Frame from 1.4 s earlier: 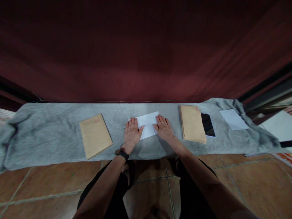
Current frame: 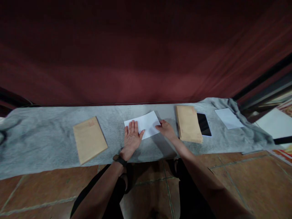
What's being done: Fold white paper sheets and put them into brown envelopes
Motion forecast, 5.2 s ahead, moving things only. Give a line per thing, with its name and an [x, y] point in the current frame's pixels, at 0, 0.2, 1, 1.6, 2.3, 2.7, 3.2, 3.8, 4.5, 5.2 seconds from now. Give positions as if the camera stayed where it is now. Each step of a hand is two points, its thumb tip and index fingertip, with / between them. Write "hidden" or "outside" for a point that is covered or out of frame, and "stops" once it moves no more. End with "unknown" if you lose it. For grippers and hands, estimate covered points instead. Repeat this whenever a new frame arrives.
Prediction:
left hand: [143, 131]/[136, 122] [143, 131]/[136, 122] [133, 136]/[141, 134] [136, 134]/[137, 133] [137, 130]/[134, 134] [137, 130]/[134, 133] [137, 130]/[133, 132] [136, 129]/[131, 125] [147, 134]/[148, 125] [138, 132]/[136, 123]
right hand: [158, 126]/[158, 125] [158, 126]/[158, 128] [154, 143]/[149, 138] [154, 132]/[152, 131] [154, 128]/[156, 129] [155, 128]/[157, 128] [156, 127]/[158, 126] [155, 129]/[149, 124] [144, 129]/[143, 123] [149, 128]/[150, 120]

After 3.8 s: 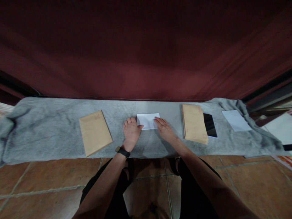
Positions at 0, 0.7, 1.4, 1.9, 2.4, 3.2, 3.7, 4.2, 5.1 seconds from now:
white paper sheet: [149, 122] [149, 121] [149, 122] [149, 121] [149, 121] [149, 121] [151, 111] [151, 123] [150, 125]
left hand: [141, 125]/[136, 121] [151, 131]/[152, 122] [143, 128]/[140, 119] [151, 126]/[150, 117] [148, 126]/[146, 117] [146, 130]/[150, 125] [139, 116]/[124, 106] [146, 127]/[146, 122] [142, 125]/[141, 122]
right hand: [160, 127]/[154, 121] [149, 125]/[148, 119] [153, 125]/[155, 117] [156, 126]/[157, 118] [157, 126]/[158, 118] [152, 131]/[152, 123] [157, 116]/[152, 117] [156, 121]/[154, 121] [149, 129]/[147, 122]

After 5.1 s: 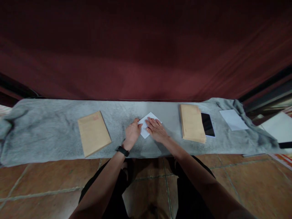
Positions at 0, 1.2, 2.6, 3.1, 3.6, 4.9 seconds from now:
white paper sheet: [149, 125] [146, 125] [144, 130] [140, 130] [142, 129] [145, 129]
left hand: [140, 125]/[139, 122] [142, 133]/[137, 123] [136, 130]/[137, 130] [136, 129]/[137, 129] [136, 129]/[137, 128] [156, 154]/[148, 137]
right hand: [147, 129]/[146, 122] [156, 123]/[154, 117] [152, 122]/[148, 118] [148, 129]/[146, 123] [144, 134]/[144, 124] [145, 134]/[143, 125]

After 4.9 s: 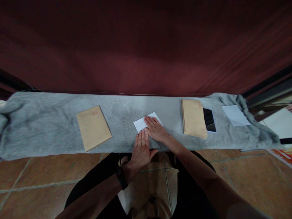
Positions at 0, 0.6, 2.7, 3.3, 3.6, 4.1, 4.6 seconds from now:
white paper sheet: [147, 123] [149, 126] [161, 128] [161, 128] [161, 128] [161, 128] [155, 127]
brown envelope: [94, 127] [94, 127] [93, 127] [137, 117] [140, 117] [139, 125] [137, 125]
left hand: [157, 149]/[148, 132] [154, 152]/[145, 135] [89, 131]/[88, 135] [137, 125]/[135, 126] [143, 127]/[138, 132] [144, 136]/[140, 117] [141, 135]/[143, 118]
right hand: [146, 129]/[144, 120] [154, 125]/[153, 115] [152, 129]/[149, 128] [148, 124]/[145, 123] [148, 123]/[146, 123] [157, 129]/[150, 129] unknown

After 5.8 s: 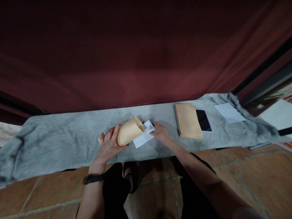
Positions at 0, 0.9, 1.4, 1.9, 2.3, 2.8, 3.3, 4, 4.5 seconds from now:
white paper sheet: [144, 134] [151, 122] [153, 124] [153, 123] [153, 125] [154, 124] hidden hidden hidden
brown envelope: [124, 133] [125, 133] [127, 133] [132, 132] [134, 132] stops
left hand: [125, 144]/[118, 126] [127, 143]/[120, 125] [128, 142]/[121, 123] [134, 143]/[128, 123] [137, 143]/[132, 123] [141, 143]/[137, 123] [141, 143]/[139, 124] [143, 141]/[148, 127] [142, 140]/[152, 131]
right hand: [151, 133]/[153, 127] [158, 123]/[159, 125] [161, 124]/[161, 125] [154, 125]/[154, 127] [150, 127]/[149, 129] [150, 133]/[150, 134] stops

